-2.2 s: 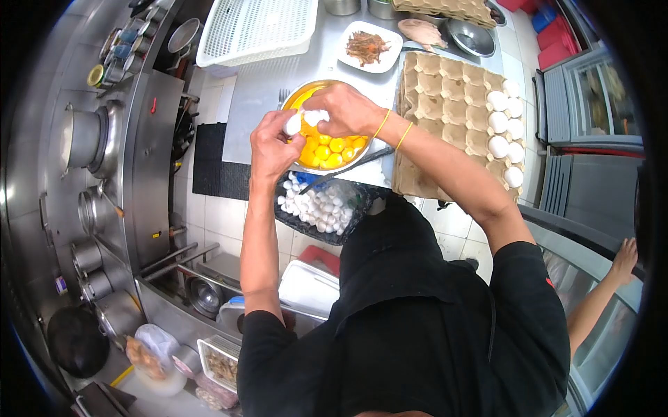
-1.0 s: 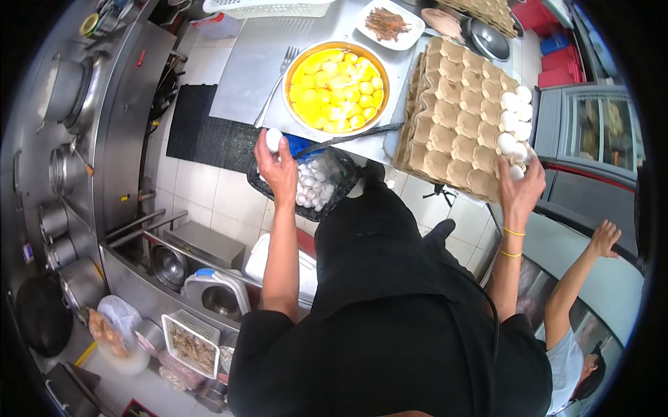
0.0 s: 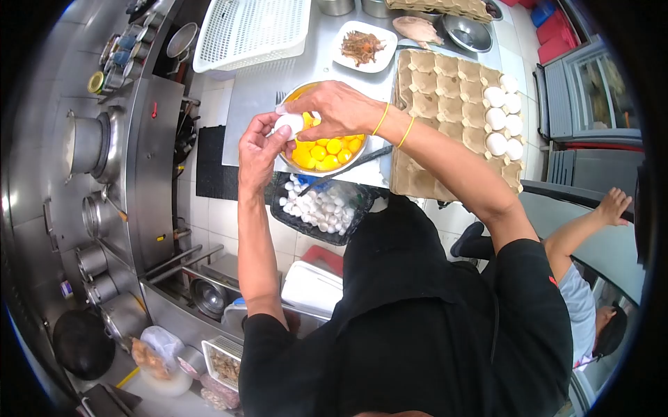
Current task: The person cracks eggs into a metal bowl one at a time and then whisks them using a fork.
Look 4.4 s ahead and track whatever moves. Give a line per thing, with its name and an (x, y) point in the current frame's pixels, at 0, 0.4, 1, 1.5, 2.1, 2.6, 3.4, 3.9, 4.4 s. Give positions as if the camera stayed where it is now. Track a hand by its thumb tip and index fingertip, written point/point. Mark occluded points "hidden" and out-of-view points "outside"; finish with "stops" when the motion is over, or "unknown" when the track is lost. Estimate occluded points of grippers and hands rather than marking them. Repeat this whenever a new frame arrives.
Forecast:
white egg: (289, 124) (288, 126) (279, 163) (274, 188) (269, 166) (294, 131) (290, 122) (266, 217) (279, 191)
white egg: (367, 127) (304, 117) hidden hidden hidden hidden hidden hidden hidden
white egg: (497, 144) (497, 144) (497, 144) (497, 143) (457, 118) (397, 112) (315, 112) hidden hidden
left hand: (286, 128)/(283, 113) (299, 133)/(293, 113) (301, 246)/(289, 214) (280, 188)/(264, 181) (267, 168)/(261, 154) (295, 140)/(290, 121) (292, 125)/(287, 105) (274, 241)/(254, 207) (279, 192)/(269, 182)
right hand: (305, 134)/(285, 109) (311, 130)/(296, 110) (271, 220)/(291, 192) (499, 151)/(498, 122) (457, 100)/(437, 95) (303, 145)/(291, 120) (326, 122)/(308, 103) (274, 231)/(292, 193) (467, 130)/(468, 97)

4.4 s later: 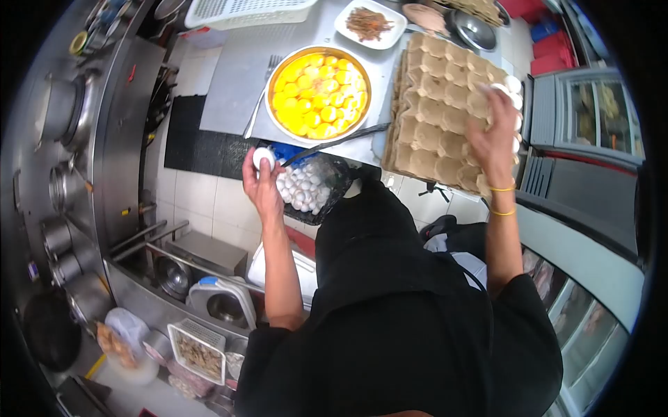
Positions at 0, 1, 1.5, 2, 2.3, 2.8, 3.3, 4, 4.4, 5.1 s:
white egg: (264, 158) (287, 101) (296, 87) (249, 152) (252, 147) (256, 141) (259, 119) (293, 87) (256, 133) (256, 150)
white egg: hidden hidden (319, 80) (304, 163) hidden hidden hidden hidden hidden hidden
white egg: (514, 144) (514, 144) (514, 144) (514, 144) (514, 144) (512, 142) (492, 113) (315, 82) (317, 148) hidden
left hand: (264, 159)/(253, 148) (278, 101)/(280, 89) (307, 94)/(299, 77) (263, 157)/(245, 132) (307, 211)/(298, 187) (266, 142)/(246, 132) (262, 124)/(253, 107) (302, 94)/(296, 76) (272, 135)/(254, 120) (263, 152)/(246, 142)
right hand: (474, 118)/(481, 87) (310, 106)/(286, 70) (312, 97)/(301, 74) (299, 183)/(301, 149) (259, 191)/(277, 158) (502, 139)/(521, 149) (480, 89)/(473, 85) (324, 90)/(303, 73) (320, 166)/(321, 138) (310, 139)/(309, 125)

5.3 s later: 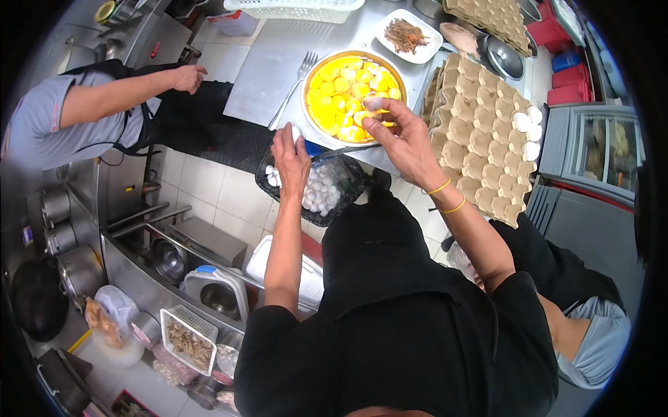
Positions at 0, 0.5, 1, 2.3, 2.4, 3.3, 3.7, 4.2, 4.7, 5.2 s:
white egg: (293, 134) (321, 97) (339, 84) hidden hidden hidden hidden hidden hidden hidden
small piece of brown cooked food: hidden hidden hidden hidden hidden (416, 34) (418, 37) (436, 21) hidden hidden
left hand: (300, 138)/(286, 125) (313, 91)/(307, 80) (337, 92)/(331, 73) (268, 89)/(263, 85) (261, 84)/(254, 80) (349, 257)/(347, 258) (353, 265)/(352, 267) (351, 260)/(351, 263) (352, 216)/(353, 218) (383, 202)/(384, 205)
right hand: (367, 123)/(369, 110) (335, 104)/(314, 80) (365, 86)/(346, 65) (520, 197)/(535, 187) (524, 184)/(538, 173) (422, 43)/(425, 36) (423, 43)/(420, 37) (436, 19)/(433, 21) unknown

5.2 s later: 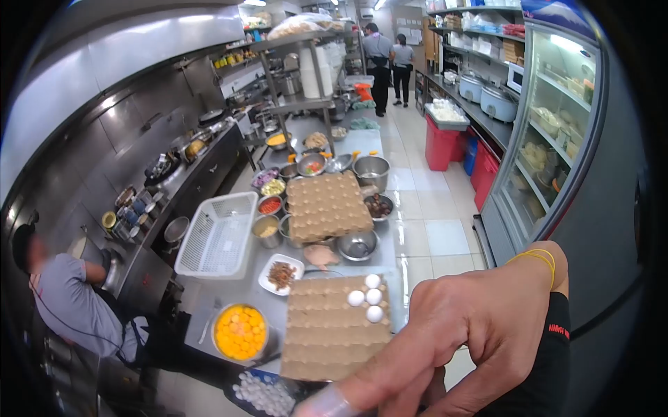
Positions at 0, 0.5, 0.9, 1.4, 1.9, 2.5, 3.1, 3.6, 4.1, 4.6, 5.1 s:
metal fork: (209, 322) (209, 322) (209, 322) (209, 322) (209, 322) (209, 322) (209, 317) (186, 326) (198, 355) (194, 372) (200, 344)
white plastic basket: (219, 236) (219, 236) (219, 236) (219, 236) (219, 236) (219, 236) (219, 236) (219, 236) (220, 231) (204, 259) (201, 286)
small piece of brown cooked food: (378, 360) (534, 326) (531, 321) (520, 330) (414, 354) hidden hidden hidden hidden hidden hidden
left hand: (317, 398)/(319, 401) outside outside (312, 394)/(310, 392) (238, 355)/(239, 357) (202, 348)/(210, 351) (206, 332)/(204, 334) (184, 349)/(185, 351) (201, 377)/(204, 380) (196, 390)/(200, 394) (198, 359)/(198, 360)
right hand: outside (554, 323)/(524, 309) (557, 331)/(528, 319) (548, 338)/(512, 333) (447, 377)/(389, 359) (376, 301)/(389, 282) (378, 300)/(389, 282) (371, 296)/(376, 272) (219, 269)/(218, 251) (197, 316)/(198, 305) (188, 342)/(193, 323)

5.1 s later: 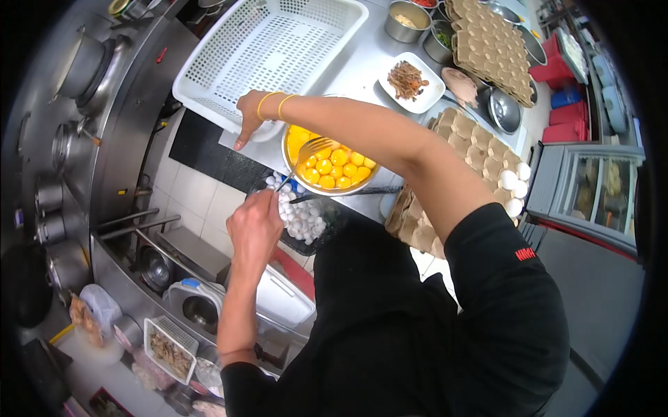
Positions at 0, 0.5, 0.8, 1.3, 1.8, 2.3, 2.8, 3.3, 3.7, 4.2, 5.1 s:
metal fork: (293, 172) hidden hidden hidden hidden hidden (319, 123) hidden hidden hidden hidden
left hand: (274, 195)/(272, 197) (307, 147)/(295, 153) (307, 146)/(297, 153) (311, 147)/(301, 154) (316, 150)/(304, 156) (314, 154)/(299, 156) (309, 146)/(297, 151) (317, 156)/(305, 153) (317, 148)/(301, 150) (319, 154)/(304, 151) (315, 137)/(299, 140)
right hand: (240, 150)/(248, 115) (390, 57)/(382, 31) (521, 121)/(529, 99) (506, 168)/(514, 150) stops

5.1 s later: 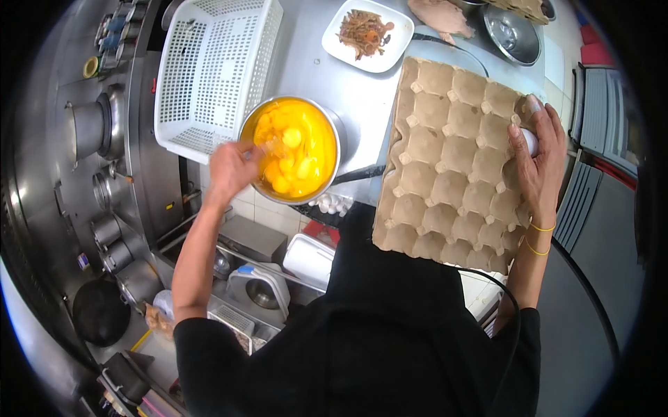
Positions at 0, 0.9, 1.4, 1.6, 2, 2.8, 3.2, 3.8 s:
left hand: (265, 149)/(256, 153) (271, 156)/(261, 158) (273, 162)/(264, 167) (276, 163)/(265, 165) (277, 168)/(266, 171) (284, 178)/(271, 176) (273, 168)/(262, 172) (283, 177)/(271, 179)

